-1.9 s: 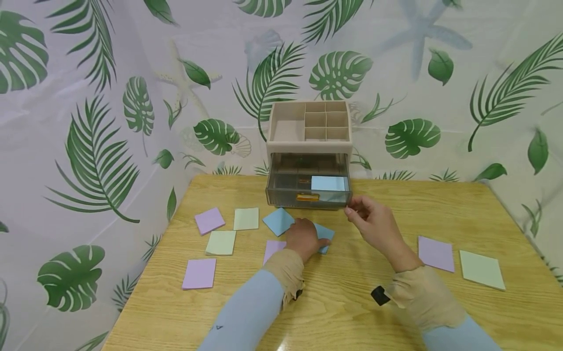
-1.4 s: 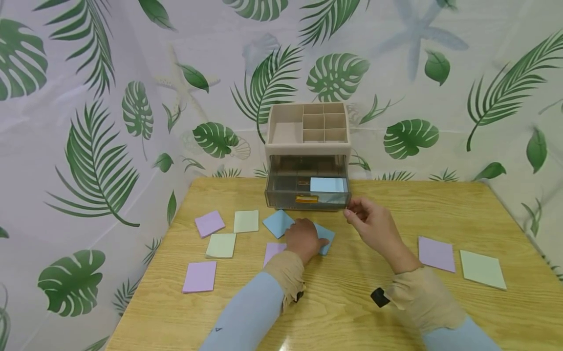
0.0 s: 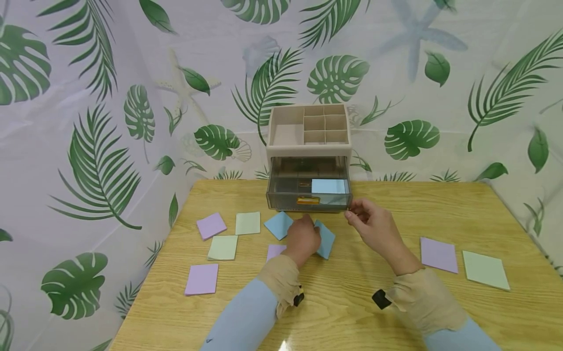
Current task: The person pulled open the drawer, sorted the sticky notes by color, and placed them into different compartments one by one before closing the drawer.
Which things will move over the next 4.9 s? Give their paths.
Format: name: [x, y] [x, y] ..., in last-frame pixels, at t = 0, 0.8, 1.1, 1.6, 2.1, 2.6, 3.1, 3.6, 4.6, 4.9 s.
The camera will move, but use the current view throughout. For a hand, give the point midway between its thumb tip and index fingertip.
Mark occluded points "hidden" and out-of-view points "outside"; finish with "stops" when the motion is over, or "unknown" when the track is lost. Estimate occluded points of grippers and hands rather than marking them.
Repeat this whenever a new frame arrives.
blue sticky note pad: [322, 239] [323, 241] [323, 244] [323, 249] [324, 236] [317, 202] [311, 181] [316, 172] [314, 174] [317, 177]
left hand: [320, 224] [323, 225] [324, 227] [325, 228] [325, 217] [314, 183] [307, 168] [310, 162] [313, 161] [315, 164]

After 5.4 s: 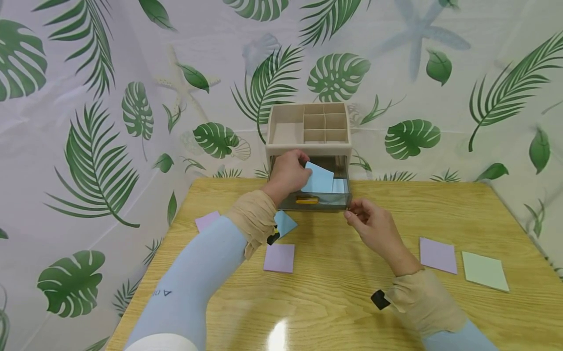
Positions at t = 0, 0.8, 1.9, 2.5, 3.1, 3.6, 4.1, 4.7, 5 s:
blue sticky note pad: [318, 179] [321, 185] [326, 186] stops
blue sticky note pad: [284, 223] [284, 223] [284, 223] [284, 223] [284, 223] [284, 223] [284, 223] [284, 223] [273, 218]
left hand: [315, 166] [308, 180] [315, 180] [318, 181] [321, 175] [308, 165] [263, 176] [276, 207] [282, 216]

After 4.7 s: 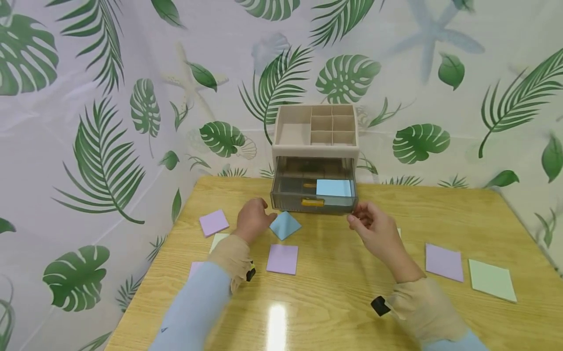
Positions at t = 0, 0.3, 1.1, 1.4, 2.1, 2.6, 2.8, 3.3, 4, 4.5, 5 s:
blue sticky note pad: [285, 225] [286, 224] [292, 223] [291, 224] [293, 224] [292, 223] [293, 224] [292, 224] [285, 223] [275, 217] [259, 209]
left hand: [280, 208] [287, 217] [296, 226] [295, 224] [296, 224] [297, 227] [297, 227] [287, 218] [283, 208] [273, 204] [256, 195]

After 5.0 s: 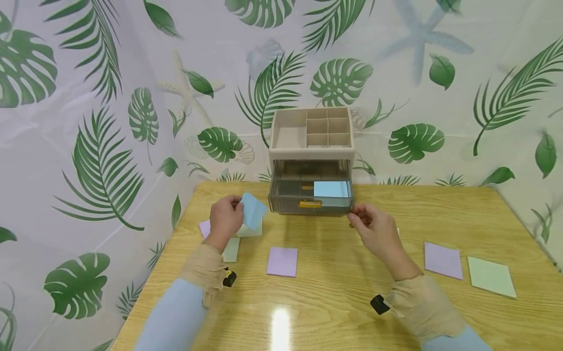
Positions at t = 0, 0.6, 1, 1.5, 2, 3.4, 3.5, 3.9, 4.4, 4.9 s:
blue sticky note pad: [252, 211] [241, 189] [241, 171] [267, 160] [291, 162] [332, 182] [332, 183] [335, 185] [335, 187] [335, 190]
left hand: [254, 199] [241, 177] [243, 160] [268, 148] [292, 150] [336, 170] [337, 171] [340, 173] [339, 173] [335, 178]

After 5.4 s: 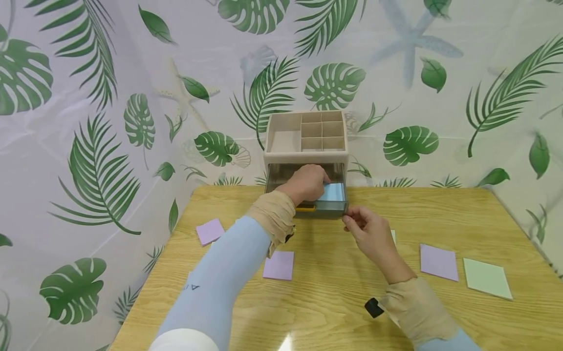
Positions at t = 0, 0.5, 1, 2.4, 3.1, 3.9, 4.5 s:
blue sticky note pad: [330, 193] [318, 188] stops
translucent gray drawer with yellow handle: [306, 202] [306, 202] [306, 202] [305, 199] [305, 198] [305, 193] [305, 185]
left hand: [329, 183] [330, 177] [295, 165] [280, 205] [280, 204] [279, 198] [281, 191]
right hand: [347, 213] [346, 213] [347, 212] [348, 212] [346, 210] [345, 205] [345, 197]

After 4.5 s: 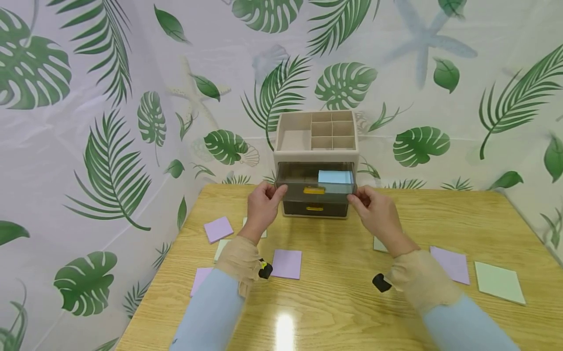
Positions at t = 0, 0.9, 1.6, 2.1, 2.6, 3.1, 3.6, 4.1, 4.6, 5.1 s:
translucent gray drawer with yellow handle: [315, 184] [314, 176] [315, 172] stops
left hand: [290, 190] [290, 180] [292, 176] [292, 173] [294, 170] [293, 170] [291, 174] stops
right hand: [355, 197] [353, 188] [353, 182] [355, 176] [354, 173] [353, 173] [353, 178] [328, 192] [323, 190] [322, 190]

